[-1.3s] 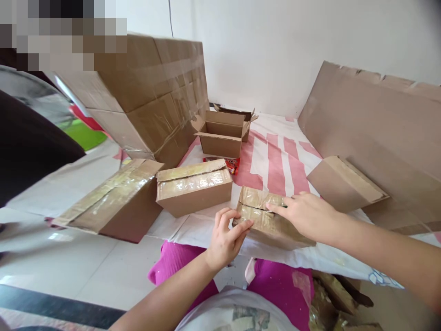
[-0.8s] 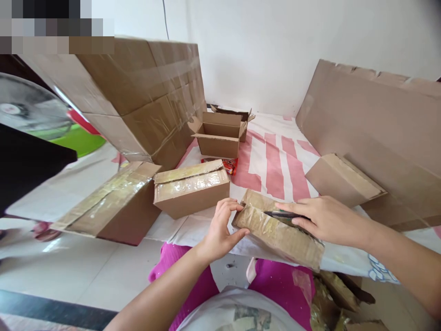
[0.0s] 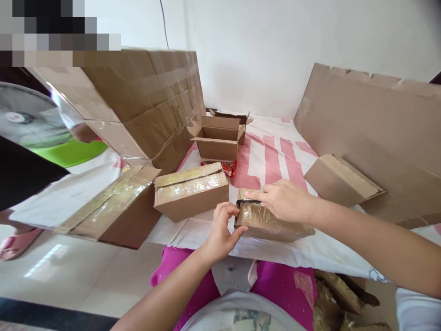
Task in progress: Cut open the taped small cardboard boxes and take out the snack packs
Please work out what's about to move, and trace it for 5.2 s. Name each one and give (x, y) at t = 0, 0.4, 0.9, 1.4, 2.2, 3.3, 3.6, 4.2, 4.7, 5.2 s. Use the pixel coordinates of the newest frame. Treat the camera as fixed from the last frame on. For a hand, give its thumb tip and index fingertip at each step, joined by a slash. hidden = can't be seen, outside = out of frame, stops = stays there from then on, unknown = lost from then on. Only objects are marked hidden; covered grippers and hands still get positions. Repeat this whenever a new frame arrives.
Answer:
small taped cardboard box with purple pack: (273, 219) (274, 215) (277, 221) (282, 226) (274, 239) (255, 225) (259, 232) (283, 237) (277, 220) (270, 223)
green and black utility knife: (256, 202) (305, 203) (265, 200) (266, 203) (323, 204) (331, 235) (331, 235) (331, 235) hidden hidden
left hand: (245, 225)/(239, 213) (245, 223)/(236, 202) (246, 221)/(239, 209) (249, 226)/(244, 213) (235, 227)/(231, 228) (227, 215)/(217, 214) (231, 220)/(222, 218) (256, 262)/(265, 252) (260, 231)/(254, 213) (242, 227)/(230, 205)
right hand: (266, 201)/(248, 193) (313, 204)/(296, 196) (275, 202)/(258, 190) (273, 205)/(256, 196) (326, 211)/(319, 196) (294, 251)/(298, 253) (344, 241)/(346, 241) (330, 231)/(322, 227) (286, 224)/(286, 195) (291, 233)/(294, 238)

